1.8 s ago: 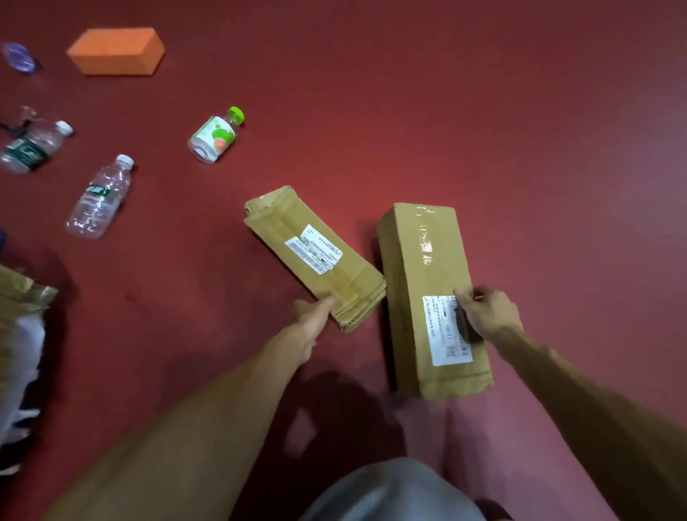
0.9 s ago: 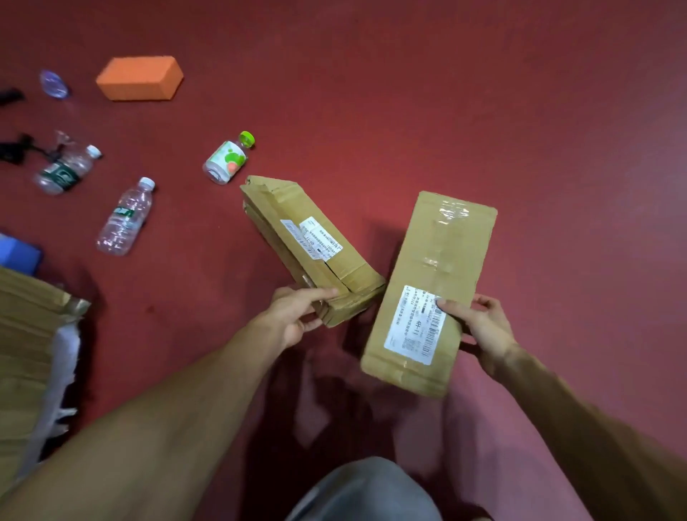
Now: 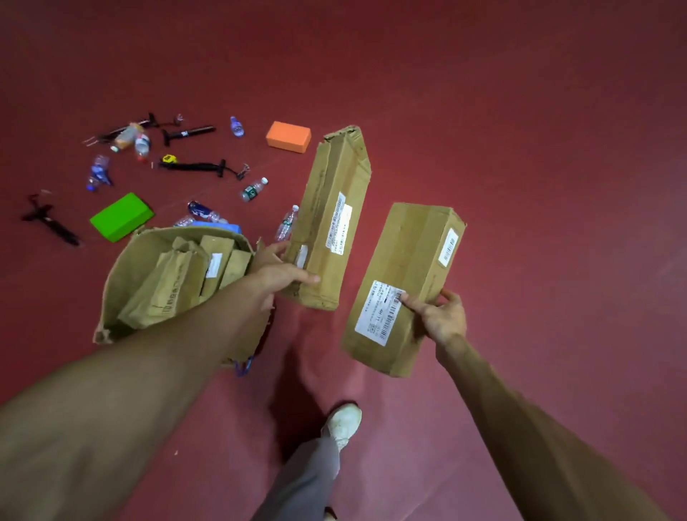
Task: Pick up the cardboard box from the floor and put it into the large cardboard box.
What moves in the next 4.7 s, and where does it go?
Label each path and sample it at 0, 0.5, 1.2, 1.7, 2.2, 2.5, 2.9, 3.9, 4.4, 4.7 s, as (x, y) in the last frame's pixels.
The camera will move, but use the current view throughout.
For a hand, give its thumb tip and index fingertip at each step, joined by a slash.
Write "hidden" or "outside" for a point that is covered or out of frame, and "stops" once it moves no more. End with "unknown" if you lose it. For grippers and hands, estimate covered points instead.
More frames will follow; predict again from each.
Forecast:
crumpled narrow cardboard box: (330, 220) (113, 277) (0, 260) (98, 245) (148, 256) (151, 263) stops
taped rectangular cardboard box: (405, 287) (264, 347) (29, 243) (123, 233) (162, 243) (162, 247) (152, 238) (150, 240) (101, 195) (62, 204)
left hand: (324, 283)/(300, 246) (91, 384)/(69, 316) outside (78, 273)/(82, 262) (128, 276)/(131, 269) (133, 281)/(138, 280) (125, 278)/(129, 274) (120, 280)/(123, 277) (119, 268)/(123, 265) (123, 254)/(129, 255)
right hand: (397, 293)/(434, 288) (279, 336)/(337, 314) (93, 250)/(143, 242) (176, 247)/(196, 249) (214, 267)/(208, 268) (215, 266)/(217, 267) (202, 253)/(215, 266) (216, 270)/(225, 272) (194, 239)/(207, 233) (147, 255)/(159, 256)

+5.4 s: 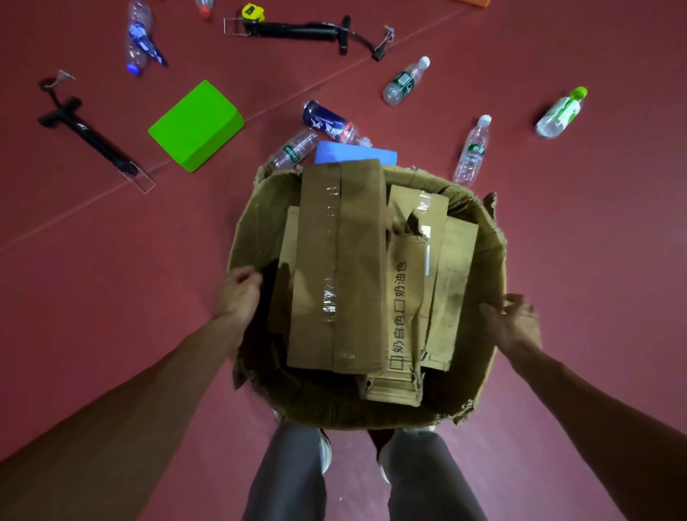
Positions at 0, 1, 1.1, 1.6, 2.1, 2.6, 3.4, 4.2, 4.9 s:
large open cardboard box: (367, 295) (344, 288) (323, 286) outside outside hidden hidden hidden hidden
left hand: (257, 277)/(256, 269) (130, 326)/(129, 306) (45, 371)/(46, 343) unknown
right hand: (482, 303)/(502, 302) (503, 246)/(509, 238) (507, 225)/(510, 216) unknown

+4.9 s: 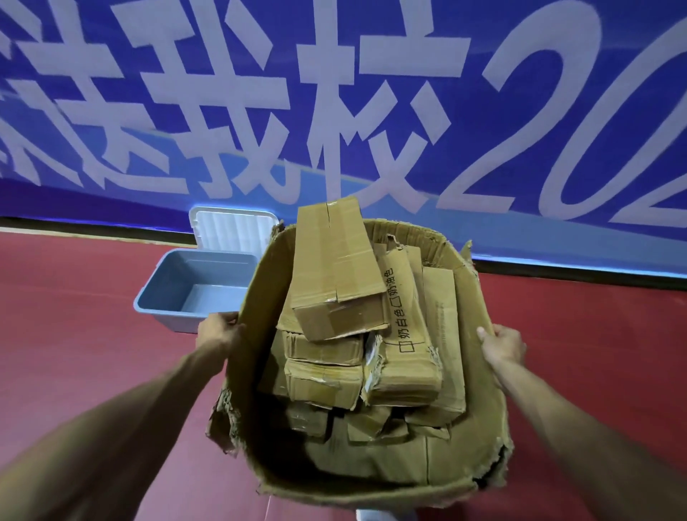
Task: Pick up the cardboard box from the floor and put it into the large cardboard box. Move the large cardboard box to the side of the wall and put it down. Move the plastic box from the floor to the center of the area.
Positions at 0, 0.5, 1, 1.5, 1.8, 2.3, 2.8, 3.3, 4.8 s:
large open cardboard box: (363, 363) (347, 302) (342, 304) (348, 307) (347, 302) (349, 293) stops
gray-blue plastic box: (199, 289) (199, 289) (199, 289) (199, 289) (199, 289) (199, 289) (199, 289) (207, 287) (111, 305)
left hand: (242, 326)/(245, 316) (265, 243)/(267, 239) (279, 251)/(278, 250) (296, 269)/(291, 268) (292, 263)/(294, 259) (255, 228)/(257, 223) (161, 266)/(165, 267) (178, 307)/(174, 313) (42, 359)/(33, 368)
right hand: (482, 329)/(482, 328) (419, 238)/(421, 241) (388, 247)/(388, 254) (386, 272)/(387, 272) (389, 271)/(391, 270) (307, 227)/(303, 225) (232, 260)/(233, 260) (241, 299)/(252, 298) (167, 254)/(176, 252)

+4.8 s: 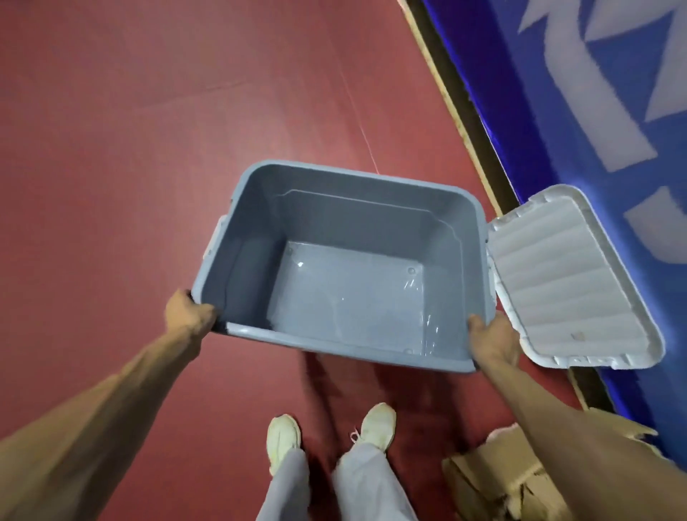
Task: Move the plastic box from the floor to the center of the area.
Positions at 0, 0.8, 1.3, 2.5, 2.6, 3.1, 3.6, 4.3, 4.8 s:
gray-blue plastic box: (346, 266) outside hidden hidden hidden hidden hidden hidden hidden
right hand: (473, 317)/(483, 320) outside unknown

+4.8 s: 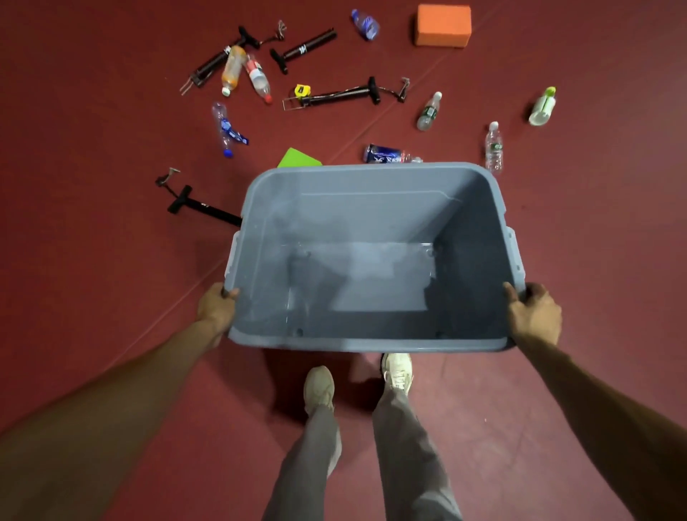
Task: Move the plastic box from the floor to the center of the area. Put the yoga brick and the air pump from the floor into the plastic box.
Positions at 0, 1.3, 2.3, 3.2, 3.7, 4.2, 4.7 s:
gray-blue plastic box: (372, 258) (348, 282) stops
green yoga brick: (299, 160) (299, 160) (299, 160) (299, 160) (292, 182) (310, 140) (384, 215)
black air pump: (211, 212) (211, 212) (211, 212) (211, 212) (215, 207) (223, 162) (297, 169)
left hand: (235, 288)/(236, 290) (292, 229)/(298, 221) (84, 153)/(87, 156) (229, 213)/(236, 206) (228, 221)/(236, 217) (244, 160)/(246, 152) (330, 165)/(336, 159)
right hand: (505, 285)/(517, 296) (391, 225)/(390, 219) (177, 154)/(188, 151) (273, 196)/(288, 204) (285, 196)/(294, 206) (304, 155)/(312, 161) (379, 242)/(375, 244)

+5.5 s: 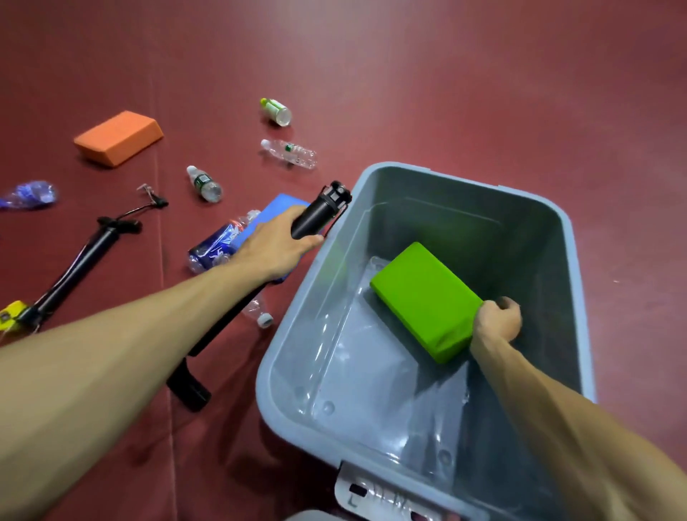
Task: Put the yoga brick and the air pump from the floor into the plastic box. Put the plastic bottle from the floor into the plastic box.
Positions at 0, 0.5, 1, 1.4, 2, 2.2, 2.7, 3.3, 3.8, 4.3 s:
black air pump: (263, 274) (280, 240) (371, 230) (429, 303) (340, 338) (340, 334) (340, 334) hidden hidden hidden
clear bottle with blue cap and loose blue label: outside outside outside outside outside outside outside outside outside (62, 348)
left hand: (320, 234)/(316, 218) (345, 232)/(346, 203) (433, 268)/(466, 239) (411, 326)/(432, 351) (325, 315)/(344, 289) (320, 302)/(332, 283) (66, 317)/(83, 288) outside outside (77, 372)/(63, 364)
right hand: (486, 308)/(495, 299) (440, 346)/(456, 353) (491, 248)/(455, 259) (436, 268)/(424, 270) (343, 333)/(337, 318) (365, 333)/(359, 333) (212, 253)/(205, 227) outside (8, 460)/(18, 437) (198, 327)/(224, 300)

